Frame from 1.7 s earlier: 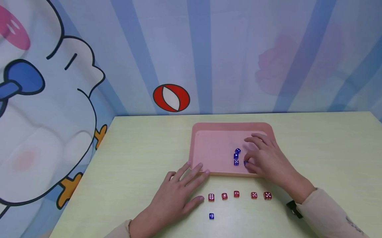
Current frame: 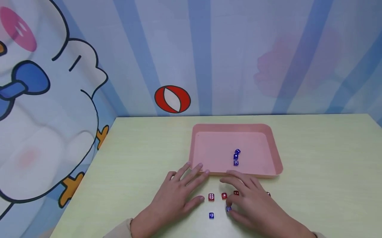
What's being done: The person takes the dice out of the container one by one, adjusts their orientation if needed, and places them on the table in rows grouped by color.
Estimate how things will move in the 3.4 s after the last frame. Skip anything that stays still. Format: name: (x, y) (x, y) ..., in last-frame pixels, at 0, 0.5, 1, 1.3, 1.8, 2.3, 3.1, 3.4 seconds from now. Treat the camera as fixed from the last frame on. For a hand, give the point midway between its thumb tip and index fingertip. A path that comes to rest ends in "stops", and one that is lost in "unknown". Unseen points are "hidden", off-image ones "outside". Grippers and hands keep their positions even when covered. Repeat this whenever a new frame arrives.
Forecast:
right hand: (225, 201) (221, 204) (222, 204) (219, 194) (227, 168) (237, 154) (234, 147) (235, 149)

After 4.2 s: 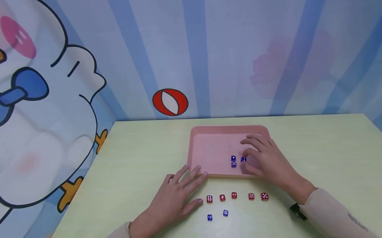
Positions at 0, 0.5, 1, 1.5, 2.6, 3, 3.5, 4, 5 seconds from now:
blue die: hidden (242, 171) (237, 200) (237, 211) stops
blue die: (233, 158) (233, 158) (233, 158) (233, 158) (233, 158) (233, 159) (239, 160) (243, 171) (252, 200)

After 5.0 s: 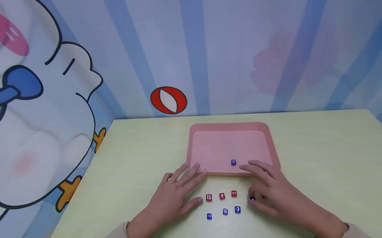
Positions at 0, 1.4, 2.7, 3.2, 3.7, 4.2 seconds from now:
blue die: (252, 199) (253, 207) stops
blue die: (233, 162) (233, 162) (233, 163) (238, 160) (257, 162) (263, 186)
right hand: (243, 193) (234, 164) (230, 162) (234, 160) (251, 162) (256, 181)

